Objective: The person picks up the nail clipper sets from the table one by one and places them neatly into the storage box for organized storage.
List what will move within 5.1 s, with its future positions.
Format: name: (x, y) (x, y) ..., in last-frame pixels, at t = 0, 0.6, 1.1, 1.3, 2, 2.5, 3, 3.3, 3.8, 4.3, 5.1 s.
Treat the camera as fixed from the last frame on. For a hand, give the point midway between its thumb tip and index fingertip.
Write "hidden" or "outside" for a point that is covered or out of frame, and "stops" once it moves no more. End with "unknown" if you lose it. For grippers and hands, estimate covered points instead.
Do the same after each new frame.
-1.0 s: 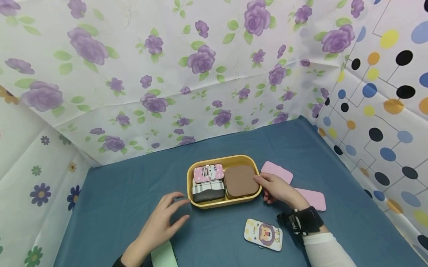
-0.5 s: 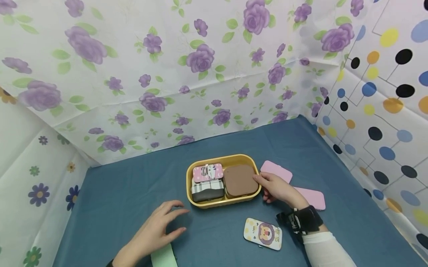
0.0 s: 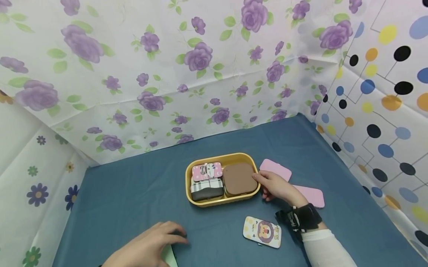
mint green nail clipper case: (169, 257) (166, 259) (166, 260) (166, 259) (165, 261) (164, 259) (164, 258) (165, 256) (167, 249) (172, 234) (187, 198)
left hand: (183, 253) (177, 264) (175, 262) (174, 262) (174, 262) (173, 257) (173, 257) (173, 257) (176, 247) (179, 231) (191, 195)

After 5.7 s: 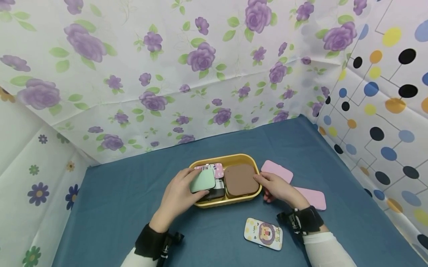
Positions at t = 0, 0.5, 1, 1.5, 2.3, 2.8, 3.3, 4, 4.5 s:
mint green nail clipper case: (200, 181) (208, 172) stops
left hand: (203, 179) (210, 171) (212, 168) (212, 168) (214, 169) (212, 169) (210, 168) (212, 170) (240, 200)

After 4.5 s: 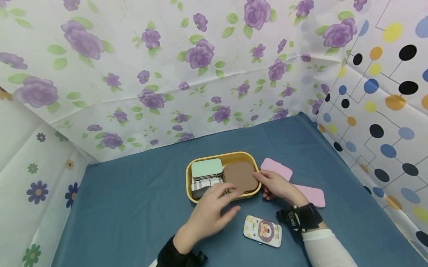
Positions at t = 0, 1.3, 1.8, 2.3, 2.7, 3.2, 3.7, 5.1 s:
white cartoon nail clipper case: (263, 231) (263, 232) (263, 232) (262, 232) (260, 232) (257, 230) (252, 224) (225, 202)
left hand: (239, 198) (266, 236) (266, 236) (265, 236) (264, 235) (261, 232) (256, 226) (230, 203)

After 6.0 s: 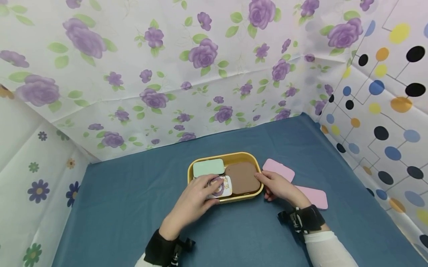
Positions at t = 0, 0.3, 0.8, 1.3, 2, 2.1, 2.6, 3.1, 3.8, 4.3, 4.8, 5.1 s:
left hand: (220, 189) (217, 186) (215, 187) (213, 186) (197, 174) (190, 172) (190, 188) stops
right hand: (254, 178) (254, 179) (253, 178) (253, 179) (253, 179) (253, 178) (253, 179) (253, 179) (252, 179) (257, 176) (287, 172) (300, 176)

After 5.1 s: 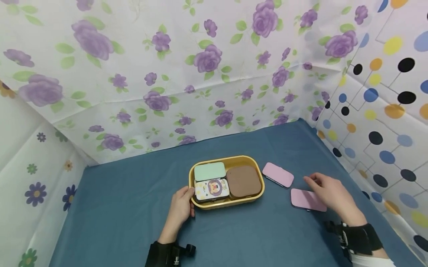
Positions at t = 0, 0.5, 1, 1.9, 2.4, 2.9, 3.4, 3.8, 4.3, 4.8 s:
plain pink nail clipper case: (308, 200) (308, 199) (308, 199) (308, 200) (306, 198) (293, 186) (270, 175) (250, 167) (240, 166) (240, 167)
right hand: (299, 179) (296, 195) (296, 200) (298, 201) (296, 196) (283, 184) (259, 174) (241, 169) (231, 168) (231, 169)

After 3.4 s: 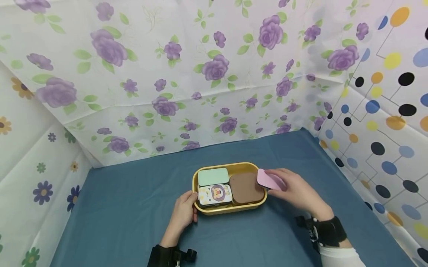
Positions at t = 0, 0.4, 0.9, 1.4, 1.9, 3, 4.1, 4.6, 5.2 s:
plain pink nail clipper case: (273, 181) (253, 173) (244, 171) stops
right hand: (262, 180) (244, 175) (235, 174) (234, 174) (234, 175) (242, 167) (270, 177) (272, 180) (272, 180)

